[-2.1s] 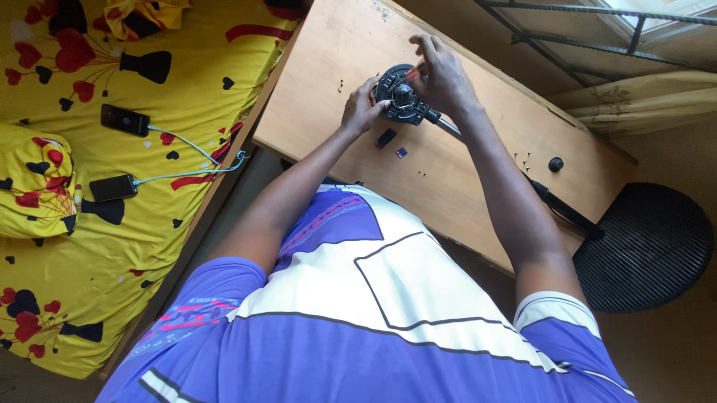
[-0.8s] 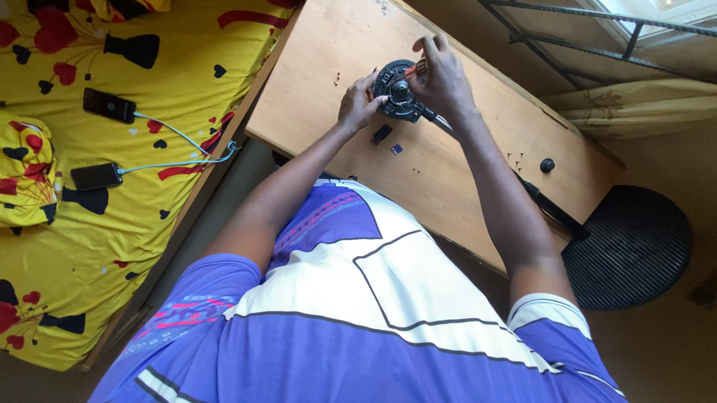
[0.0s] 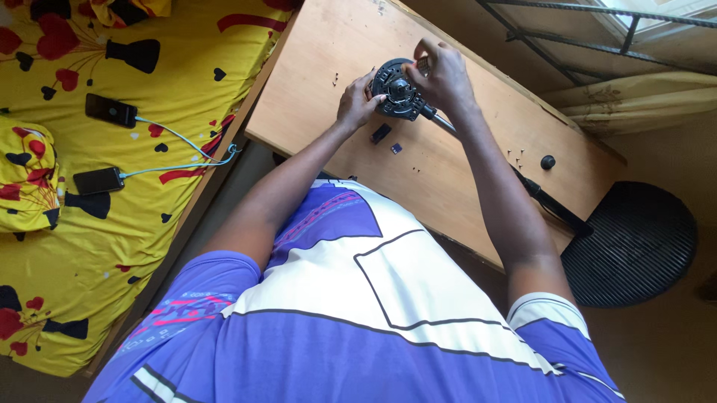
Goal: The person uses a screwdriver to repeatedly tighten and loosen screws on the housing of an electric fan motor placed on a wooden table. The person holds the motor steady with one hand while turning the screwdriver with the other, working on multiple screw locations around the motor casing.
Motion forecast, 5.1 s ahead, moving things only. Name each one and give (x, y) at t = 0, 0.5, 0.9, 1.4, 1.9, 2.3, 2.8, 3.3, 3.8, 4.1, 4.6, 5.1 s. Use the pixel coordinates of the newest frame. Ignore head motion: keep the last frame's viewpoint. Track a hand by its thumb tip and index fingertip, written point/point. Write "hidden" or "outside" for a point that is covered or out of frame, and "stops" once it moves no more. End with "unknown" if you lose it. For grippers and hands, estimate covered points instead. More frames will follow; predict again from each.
red and white flag-pattern screwdriver: (413, 67) (411, 77) (407, 74) (411, 67) (413, 69) (409, 75) (409, 82) (416, 82) (451, 104) (452, 116) (446, 126) (487, 171)
small dark screw: hidden hidden hidden hidden hidden hidden hidden hidden hidden (412, 76) (407, 93) (399, 138)
left hand: (384, 98)/(376, 66) (384, 99)/(376, 67) (385, 100)/(377, 67) (385, 100)/(377, 67) (387, 98)/(378, 66) (387, 99)/(378, 67) (386, 98)/(379, 69) (385, 102)/(375, 66) (389, 69)/(394, 71) (406, 70)/(416, 64) (402, 90)/(407, 87) (399, 141)/(397, 137)
right hand: (409, 66)/(420, 60) (411, 69)/(423, 72) (406, 71)/(414, 64) (405, 69)/(420, 52) (408, 75)/(417, 70) (408, 73)/(420, 71) (407, 87)/(415, 77) (412, 83)/(421, 76) (477, 110)/(467, 114) (481, 125)/(467, 127) (472, 135)/(460, 132) (508, 183)/(500, 179)

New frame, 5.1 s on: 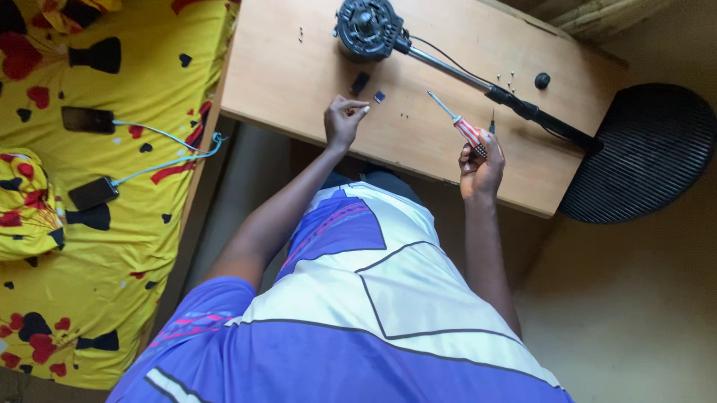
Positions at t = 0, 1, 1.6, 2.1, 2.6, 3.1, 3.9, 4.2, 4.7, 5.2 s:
red and white flag-pattern screwdriver: (462, 125) (473, 98) (470, 95) (469, 91) (453, 33) (414, 6) (417, 7) (417, 8) (412, 6) outside
small dark screw: (367, 105) (377, 118) (378, 120) (379, 121) (404, 107) stops
left hand: (367, 109)/(364, 105) (378, 115)/(376, 116) (380, 118)/(377, 117) (381, 120)/(377, 114) (371, 68)/(344, 56) (391, 53)/outside (394, 56)/(355, 2) stops
right hand: (485, 134)/(477, 131) (502, 99)/(493, 100) (497, 95)/(490, 96) (498, 90)/(489, 92) (472, 27)/(471, 27) outside (424, 3)/(426, 0) (424, 3)/(426, 0) (416, 2)/outside outside

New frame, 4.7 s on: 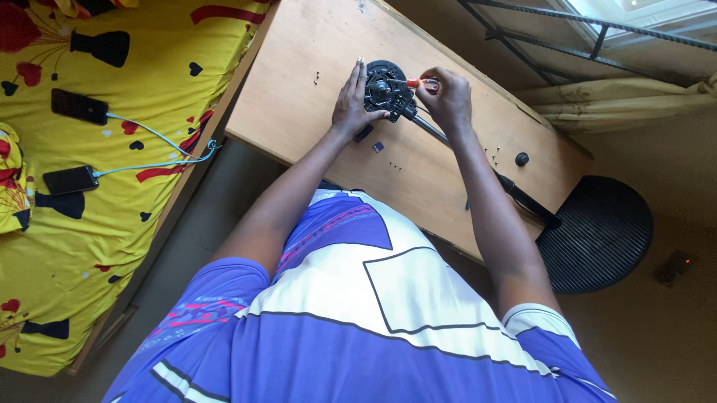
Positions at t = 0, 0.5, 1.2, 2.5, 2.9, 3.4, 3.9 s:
red and white flag-pattern screwdriver: (413, 83) (402, 72) (408, 73) (418, 68) (410, 71) (418, 71) (410, 70)
left hand: (387, 116)/(360, 58) (389, 117)/(361, 59) (391, 115)/(370, 57) (392, 117)/(376, 58) stops
right hand: (418, 81)/(422, 78) (400, 70)/(416, 66) (403, 68)/(418, 62) (420, 59)/(432, 56) (412, 62)/(410, 50) (417, 60)/(429, 57) (417, 74)/(412, 50)

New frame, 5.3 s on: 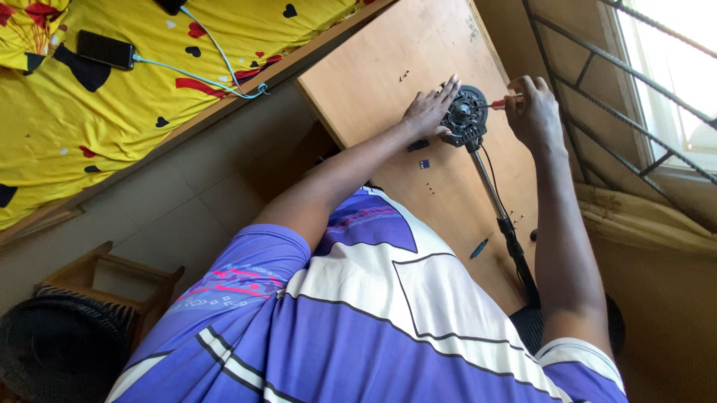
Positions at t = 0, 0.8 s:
red and white flag-pattern screwdriver: (499, 104) (516, 114)
left hand: (445, 135)/(456, 80) (419, 137)/(445, 111)
right hand: (507, 97)/(514, 87) (527, 106)/(533, 107)

